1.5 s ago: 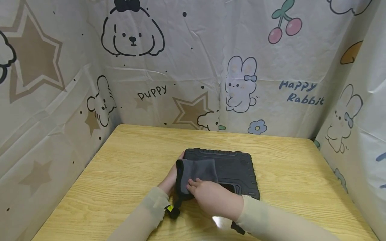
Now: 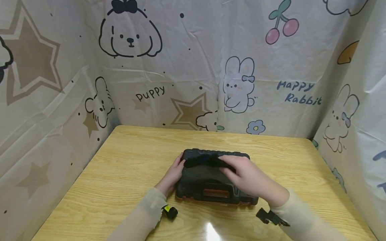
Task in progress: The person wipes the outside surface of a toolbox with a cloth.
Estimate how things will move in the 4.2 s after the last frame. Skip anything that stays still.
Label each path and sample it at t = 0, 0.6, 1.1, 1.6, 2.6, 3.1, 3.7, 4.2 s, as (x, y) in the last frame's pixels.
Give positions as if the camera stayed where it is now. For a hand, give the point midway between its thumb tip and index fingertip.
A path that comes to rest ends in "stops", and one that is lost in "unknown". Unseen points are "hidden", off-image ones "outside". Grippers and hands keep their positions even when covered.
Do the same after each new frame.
dark gray folded cloth: (206, 169) (250, 151) (276, 153) (277, 153) (267, 157) (268, 166) (270, 170) (271, 173)
right hand: (212, 164) (249, 146) (271, 144) (274, 147) (267, 157) (265, 171) (263, 181) (262, 185)

